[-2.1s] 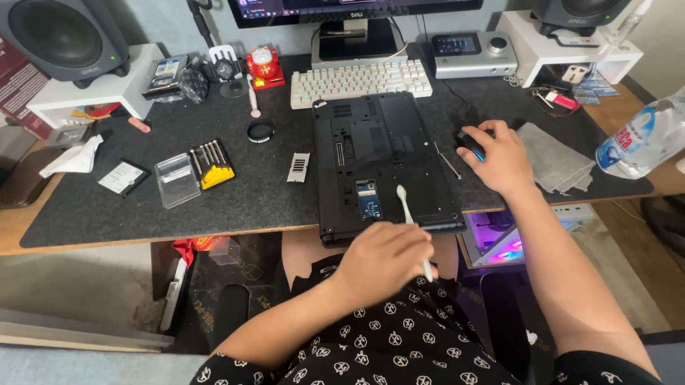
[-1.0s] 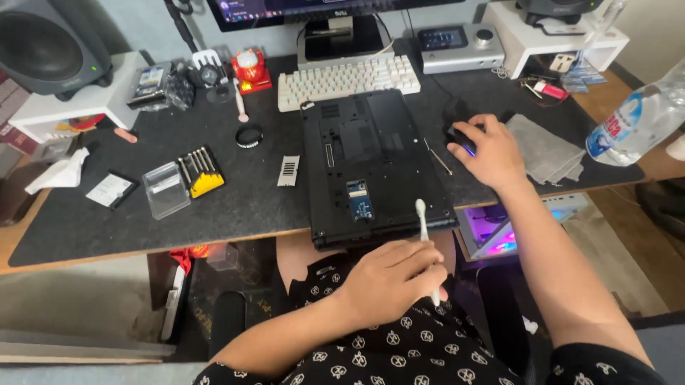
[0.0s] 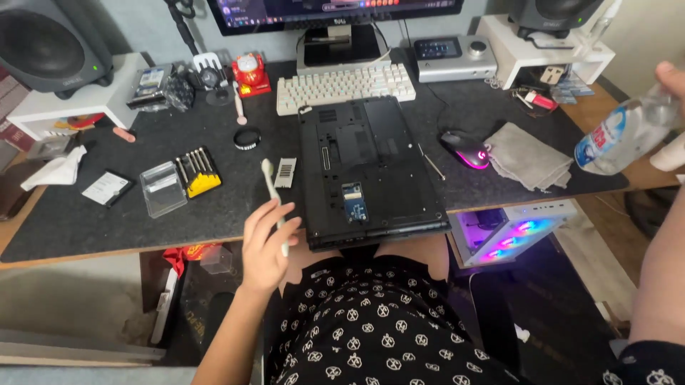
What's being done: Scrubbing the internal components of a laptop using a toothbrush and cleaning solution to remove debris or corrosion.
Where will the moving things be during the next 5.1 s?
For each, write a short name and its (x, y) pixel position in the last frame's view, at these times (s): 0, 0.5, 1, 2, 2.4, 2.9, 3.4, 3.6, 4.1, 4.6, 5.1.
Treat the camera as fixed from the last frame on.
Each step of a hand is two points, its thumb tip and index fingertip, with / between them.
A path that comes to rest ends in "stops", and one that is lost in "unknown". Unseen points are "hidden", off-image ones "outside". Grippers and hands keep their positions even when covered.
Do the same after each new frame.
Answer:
white toothbrush: (276, 205) (271, 214) (277, 213) (370, 235) (412, 238) (419, 227) (424, 239) (425, 241) (417, 246) (399, 228) (405, 234)
clear spray bottle with blue label: (574, 182) (527, 230) (503, 264) (627, 147) (634, 138) (632, 127) (634, 125) (635, 132) stops
black RGB computer mouse: (464, 149) (464, 149) (464, 149) (464, 149) (464, 149) (464, 149) (464, 149) (464, 149) (452, 152) stops
left hand: (299, 232)/(300, 218) (291, 238)/(289, 219) (300, 237)/(297, 222) (389, 268)/(382, 259) (437, 284)/(437, 270) (426, 257)/(437, 259) (425, 256)/(435, 259) (437, 261)/(436, 260) (443, 280)/(440, 265) (427, 265)/(425, 252) (430, 278)/(428, 265)

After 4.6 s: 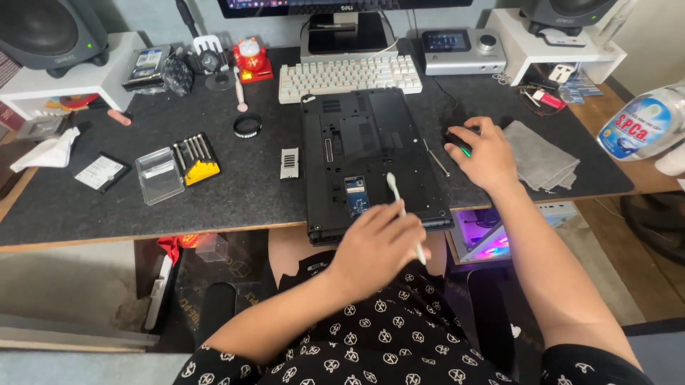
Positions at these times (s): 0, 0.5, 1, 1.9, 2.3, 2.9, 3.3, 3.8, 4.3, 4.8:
white toothbrush: (404, 215) (409, 221) (403, 215) (427, 245) (421, 222) (401, 218) (419, 251) (420, 237) (410, 218) (405, 213)
left hand: (430, 253)/(429, 240) (432, 266)/(431, 253) (430, 255)/(429, 241) (449, 277)/(438, 262) (443, 259)/(442, 247) (428, 259)/(425, 248) (444, 288)/(427, 265) (441, 269)/(438, 254) (436, 257)/(434, 243) (435, 251)/(427, 237)

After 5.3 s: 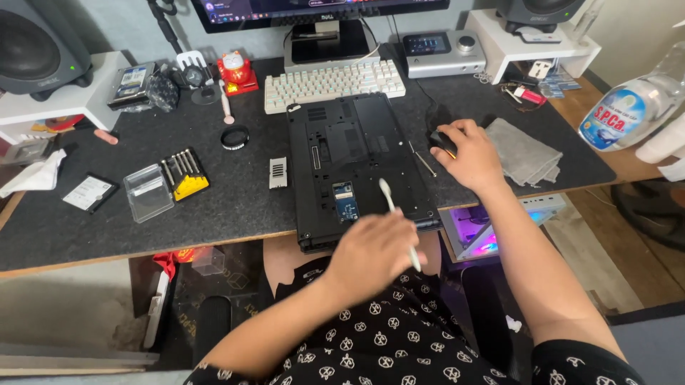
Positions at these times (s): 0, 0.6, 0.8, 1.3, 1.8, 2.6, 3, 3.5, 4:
white toothbrush: (398, 222) (407, 231) (399, 221) (395, 223) (392, 225) (379, 234) (399, 263) (396, 257) (384, 238)
left hand: (423, 256)/(418, 239) (438, 277)/(421, 262) (428, 273)/(417, 256) (428, 267)/(410, 256) (421, 268)/(406, 256) (408, 284)/(397, 268) (419, 295)/(412, 277) (420, 293)/(403, 277) (411, 288)/(401, 266)

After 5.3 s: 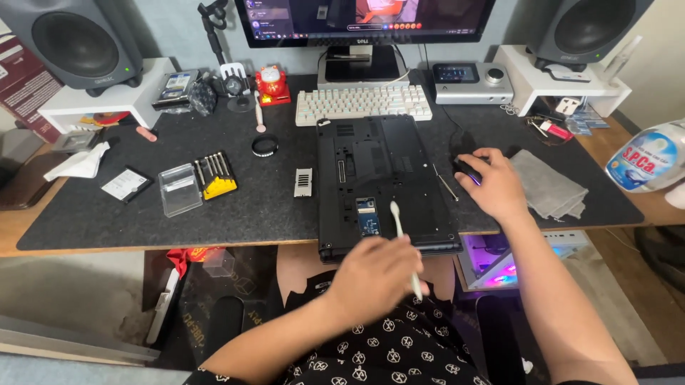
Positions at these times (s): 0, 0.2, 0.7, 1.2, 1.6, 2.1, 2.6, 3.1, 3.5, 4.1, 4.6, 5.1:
white toothbrush: (404, 247) (406, 252) (419, 252) (421, 263) (418, 256) (409, 241) (416, 251) (420, 267) (409, 242) (408, 246) (402, 239) (410, 255)
left hand: (435, 293)/(421, 278) (431, 289)/(417, 274) (440, 288)/(432, 273) (447, 295)/(430, 283) (445, 293)/(429, 284) (438, 285)/(422, 274) (438, 289)/(426, 276) (445, 301)/(429, 288) (432, 283)/(424, 276) (429, 291)/(427, 273) (424, 283)/(422, 268) (430, 289)/(417, 276)

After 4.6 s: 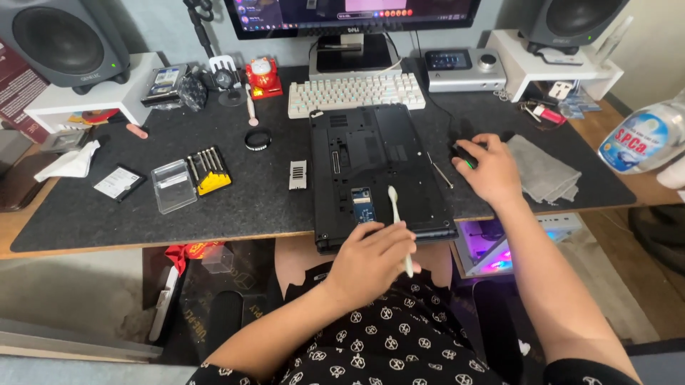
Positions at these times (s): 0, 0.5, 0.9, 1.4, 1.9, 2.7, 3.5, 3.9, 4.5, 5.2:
white toothbrush: (399, 229) (407, 245) (399, 233) (397, 233) (410, 255) (399, 249) (387, 237) (419, 254) (408, 238) (412, 253)
left hand: (422, 271)/(420, 257) (428, 277)/(415, 265) (427, 275)/(415, 264) (420, 266)/(414, 255) (429, 285)/(420, 271) (424, 281)/(409, 270) (419, 279)/(407, 265) (445, 287)/(424, 278) (432, 274)/(422, 265) (437, 287)/(423, 275)

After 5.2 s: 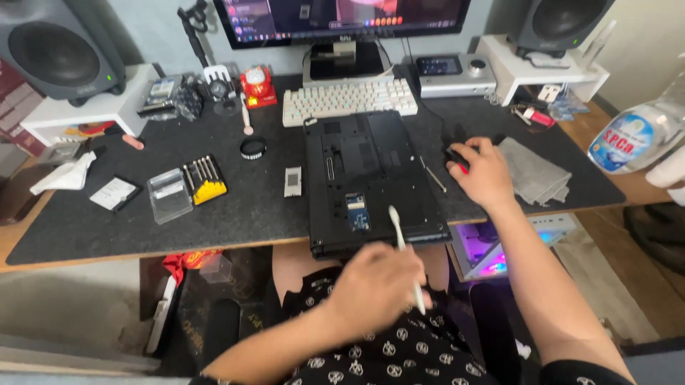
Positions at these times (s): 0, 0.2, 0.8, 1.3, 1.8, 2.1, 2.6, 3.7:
white toothbrush: (405, 257) (393, 236) (412, 253) (403, 238) (395, 232) (400, 242) (394, 235) (408, 241)
left hand: (430, 289)/(416, 278) (423, 278)/(410, 266) (434, 288)/(420, 274) (429, 283)/(418, 266) (424, 276)/(412, 261) (424, 289)/(414, 269) (418, 272)/(411, 264) (439, 280)/(423, 270)

